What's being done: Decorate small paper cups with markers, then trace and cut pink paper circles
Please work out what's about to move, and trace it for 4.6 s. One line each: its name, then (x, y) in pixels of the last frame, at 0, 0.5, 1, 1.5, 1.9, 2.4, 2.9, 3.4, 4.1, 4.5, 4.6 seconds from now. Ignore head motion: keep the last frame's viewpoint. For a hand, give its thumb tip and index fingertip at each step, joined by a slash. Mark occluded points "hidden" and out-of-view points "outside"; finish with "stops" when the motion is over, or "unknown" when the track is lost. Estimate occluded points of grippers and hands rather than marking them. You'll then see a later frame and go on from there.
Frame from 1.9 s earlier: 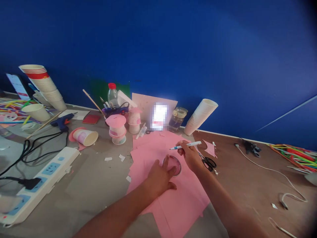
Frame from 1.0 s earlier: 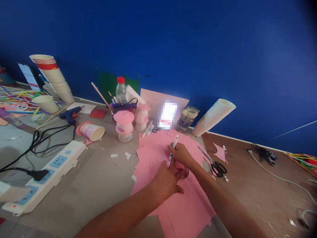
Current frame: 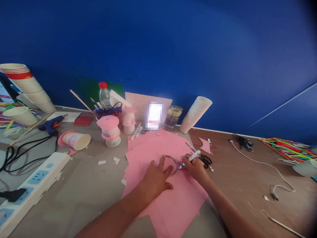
white marker with blue band: (190, 159) (203, 167) (193, 187) (191, 188) (203, 174) (198, 170) (193, 183) (184, 196) (177, 194) (166, 188) (164, 188)
left hand: (175, 187)/(171, 167) (170, 180)/(171, 166) (161, 170)/(169, 160) (162, 170)/(168, 160) (163, 170)/(168, 159) (164, 170)/(167, 159) (165, 170)/(167, 161) (164, 170)/(168, 158) (153, 168)/(165, 155) stops
right hand: (182, 156)/(189, 164) (194, 162)/(190, 162) (183, 184)/(178, 182) (183, 183)/(178, 182) (194, 171)/(190, 168) (190, 168)/(187, 167) (187, 179)/(181, 178) (177, 191)/(171, 183) (174, 195)/(166, 185) (165, 186)/(161, 182) (164, 186)/(161, 183)

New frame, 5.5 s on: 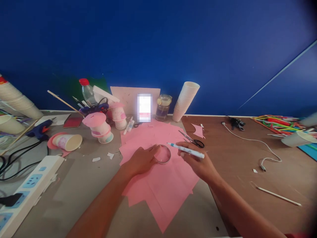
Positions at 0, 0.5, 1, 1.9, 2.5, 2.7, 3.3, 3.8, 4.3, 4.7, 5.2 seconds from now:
white marker with blue band: (187, 150) (175, 137) (150, 137) (149, 140) (170, 141) (165, 148) (166, 156) (174, 149) (187, 138) (177, 142) (181, 138)
thin tape roll: (162, 154) (162, 153) (160, 154) (160, 154) (160, 154) (159, 152) (160, 150) (168, 144) (190, 136) stops
left hand: (154, 159)/(160, 149) (160, 160)/(159, 154) (158, 168)/(164, 153) (157, 172)/(165, 156) (157, 168)/(165, 157) (155, 156)/(160, 145) (146, 145)/(147, 140) (149, 149)/(150, 147) (154, 165)/(152, 156) (152, 163)/(152, 156) (151, 162)/(150, 153)
right hand: (182, 153)/(176, 147) (172, 136)/(166, 135) (147, 135)/(148, 141) (146, 137)/(152, 140) (165, 144)/(162, 138) (163, 163)/(159, 145) (168, 158)/(159, 155) (176, 153)/(166, 148) (186, 140)/(181, 134) (172, 147)/(172, 140) (177, 143)/(177, 133)

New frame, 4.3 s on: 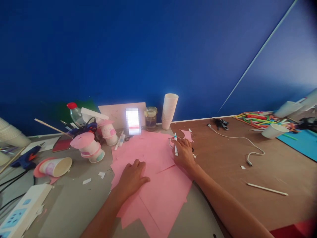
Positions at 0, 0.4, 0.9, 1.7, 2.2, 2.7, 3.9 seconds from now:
white marker with blue band: (176, 145) (168, 150) (171, 146) (178, 148) (170, 155) (167, 150) (151, 169)
pink paper sheet with curved cutouts: (148, 161) (148, 161) (149, 158) (152, 142) (146, 147) (141, 147) (134, 146)
left hand: (147, 177)/(145, 169) (145, 176)/(145, 168) (143, 175)/(142, 166) (124, 149)/(129, 149) (140, 159)/(136, 174) (134, 154)/(132, 170) (126, 149)/(134, 156)
right hand: (175, 147)/(170, 142) (164, 156)/(163, 149) (167, 152)/(166, 142) (170, 146)/(172, 141) (162, 156)/(163, 149) (162, 160)/(162, 147) (155, 181)/(148, 176)

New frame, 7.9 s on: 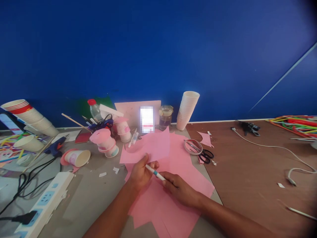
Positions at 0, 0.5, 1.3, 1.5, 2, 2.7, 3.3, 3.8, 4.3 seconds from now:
white marker with blue band: (158, 175) (160, 184) (164, 180) (166, 174) (183, 161) stops
pink paper sheet with curved cutouts: (151, 147) (155, 154) (157, 154) (146, 145) (148, 146) (150, 147) (151, 147) (150, 147) (148, 148)
black-handled scissors: (203, 154) (203, 154) (203, 154) (203, 154) (203, 154) (203, 154) (203, 154) (201, 154) (207, 164)
left hand: (149, 150)/(148, 163) (153, 156)/(153, 169) (151, 155)/(155, 170) (139, 147)/(143, 146) (145, 152)/(149, 154) (149, 153)/(152, 158) (149, 153)/(152, 154) (149, 153)/(151, 153) (148, 153)/(150, 156)
right hand: (162, 181)/(157, 183) (164, 187)/(162, 193) (163, 189)/(158, 186) (168, 178)/(165, 179) (184, 149)/(182, 148) (194, 148)/(191, 143) (195, 147)/(192, 144) (207, 157)/(203, 149) (215, 154)/(212, 163)

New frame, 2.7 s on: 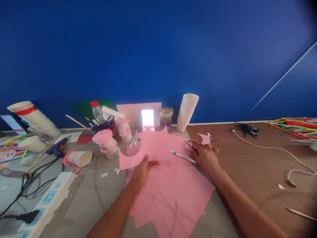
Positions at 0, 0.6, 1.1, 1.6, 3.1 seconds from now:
thin tape roll: (192, 147) (192, 147) (192, 147) (197, 150) (211, 161)
pink paper sheet with curved cutouts: (151, 147) (152, 148) (150, 147) (149, 149) (165, 157)
black-handled scissors: (200, 153) (200, 153) (200, 154) (206, 163) (189, 141)
left hand: (150, 153)/(152, 158) (150, 153)/(152, 154) (150, 153)/(152, 153) (149, 153)/(151, 156) (135, 145)/(145, 152)
right hand: (194, 149)/(191, 143) (195, 147)/(192, 145) (207, 157)/(203, 149) (214, 154)/(212, 163) (187, 148)/(185, 140)

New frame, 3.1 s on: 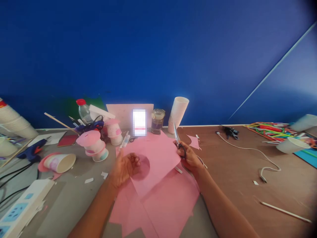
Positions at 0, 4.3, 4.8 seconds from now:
pink paper sheet with curved cutouts: (156, 160) hidden (139, 154)
black-handled scissors: (179, 144) (152, 160) (152, 160)
right hand: (177, 151)/(175, 143) (153, 162)/(150, 165) (154, 161)/(149, 159)

